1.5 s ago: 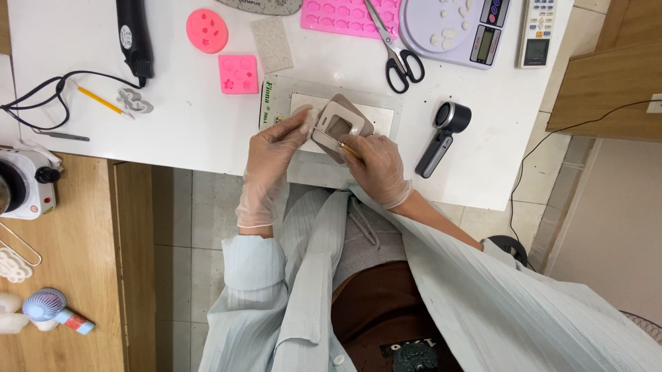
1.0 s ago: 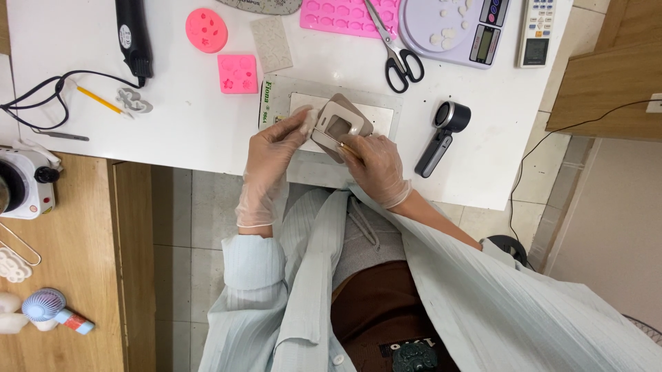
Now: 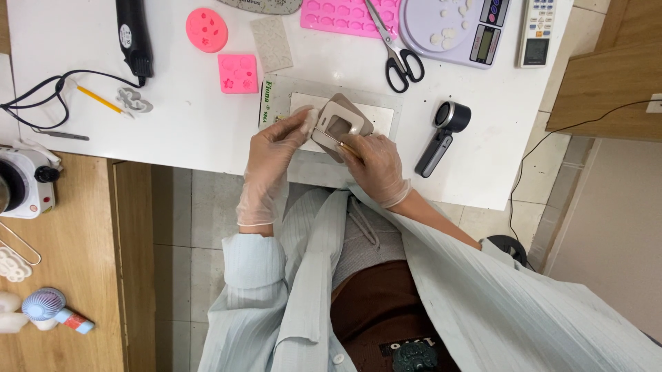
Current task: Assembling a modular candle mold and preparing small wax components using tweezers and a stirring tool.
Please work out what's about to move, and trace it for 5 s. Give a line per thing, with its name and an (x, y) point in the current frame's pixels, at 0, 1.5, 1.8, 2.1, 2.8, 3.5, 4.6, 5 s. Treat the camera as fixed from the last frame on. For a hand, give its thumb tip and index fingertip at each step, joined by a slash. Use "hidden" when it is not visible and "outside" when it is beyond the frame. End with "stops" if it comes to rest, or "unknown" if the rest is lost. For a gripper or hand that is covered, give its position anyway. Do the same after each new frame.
left hand: (309, 126)/(310, 115) (310, 127)/(310, 116) (310, 127)/(310, 116) (311, 126)/(311, 114) (309, 123)/(307, 114) (323, 139)/(313, 112) (322, 132)/(305, 109) (327, 132)/(315, 110)
right hand: (341, 150)/(344, 140) (339, 150)/(345, 144) (339, 149)/(345, 144) (338, 149)/(345, 143) (338, 148)/(343, 140) (343, 145)/(343, 131) (347, 144)/(347, 126) (347, 144)/(347, 126)

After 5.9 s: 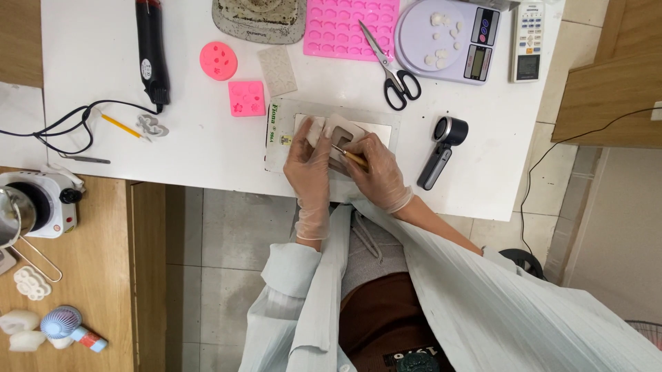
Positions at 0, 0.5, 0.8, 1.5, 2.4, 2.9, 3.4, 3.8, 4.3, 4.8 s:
left hand: (326, 137)/(311, 120) (307, 136)/(306, 121) (315, 138)/(304, 109) (335, 145)/(329, 118) (317, 131)/(329, 126) (319, 130)/(329, 126) (320, 127)/(331, 124) stops

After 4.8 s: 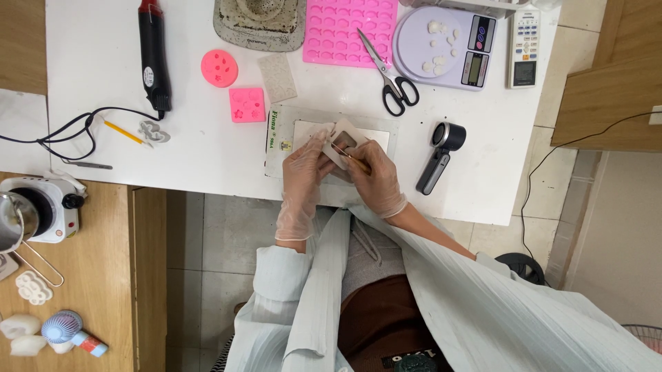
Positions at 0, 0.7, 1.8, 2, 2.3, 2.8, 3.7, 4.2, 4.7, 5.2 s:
wooden-handled needle tool: (354, 160) (354, 160) (353, 159) (353, 158) (353, 160) (358, 162) (376, 169) (410, 137) (394, 51) (259, 99)
small curved white wax piece: (325, 134) (326, 132) (326, 131) (326, 131) (324, 133) (321, 137) (324, 141) (327, 148) (327, 152) (345, 148)
left hand: (320, 136)/(329, 131) (319, 135)/(330, 129) (319, 135)/(329, 130) (318, 135)/(329, 131) (318, 135)/(329, 130) (313, 138)/(321, 133) (327, 147)/(322, 127) (326, 155)/(321, 134) (329, 159)/(323, 139) (343, 160)/(340, 139)
right hand: (345, 160)/(353, 155) (342, 159)/(351, 154) (341, 156)/(352, 155) (341, 156)/(351, 154) (338, 158)/(350, 152) (346, 159)/(354, 154) (368, 172)/(377, 163) (405, 140)/(405, 138) (389, 57)/(389, 51) (248, 99)/(248, 93)

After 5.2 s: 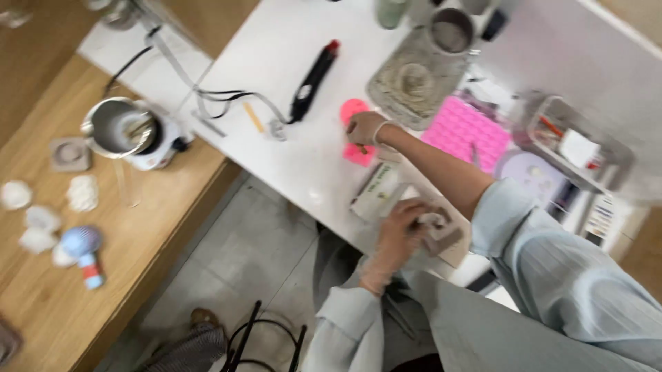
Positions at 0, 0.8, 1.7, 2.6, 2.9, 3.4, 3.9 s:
wooden-handled needle tool: (361, 147) (316, 123) stops
white square mold frame: (432, 218) (447, 219) (445, 210) (448, 212) (449, 204) (450, 205) (446, 201)
small curved white wax piece: (430, 219) (439, 207) (432, 201) (435, 207) stops
left hand: (422, 228)/(430, 210) (436, 219)/(440, 198) (430, 210)/(432, 193) (433, 217)/(435, 198) (438, 218)/(439, 195) (440, 223)/(441, 199) (437, 220)/(444, 201)
right hand: (354, 142)/(353, 138) (362, 108)/(358, 102) (440, 228)/(461, 202) (465, 223)/(470, 210) (453, 219)/(456, 210) (450, 213)/(452, 207) (452, 210)/(453, 206)

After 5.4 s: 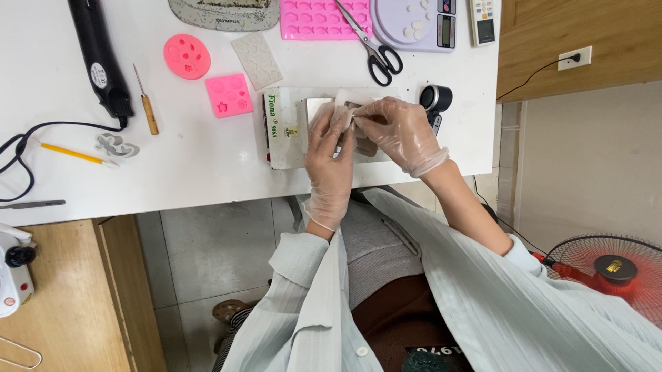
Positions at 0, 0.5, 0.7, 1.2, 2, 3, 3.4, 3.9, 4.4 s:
white square mold frame: (352, 109) (352, 108) (351, 108) (352, 109) (355, 115) (348, 112) (346, 106) (330, 103) (330, 103)
small curved white wax piece: (349, 119) (348, 117) (347, 117) (347, 120) (349, 120) (345, 116) (344, 110) (327, 103) (327, 103)
left hand: (352, 131)/(348, 112) (353, 131)/(350, 111) (354, 132)/(351, 111) (354, 131)/(341, 106) (350, 133)/(341, 111) (355, 133)/(336, 116) (361, 125)/(331, 101) (334, 126)/(282, 113) (322, 137)/(272, 124)
right hand: (359, 122)/(361, 114) (359, 120)/(362, 111) (359, 120)/(364, 114) (358, 124)/(365, 117) (369, 114)/(365, 93) (408, 97)/(400, 84) (424, 81)/(420, 72) (437, 49)/(432, 47) (427, 19)/(423, 13)

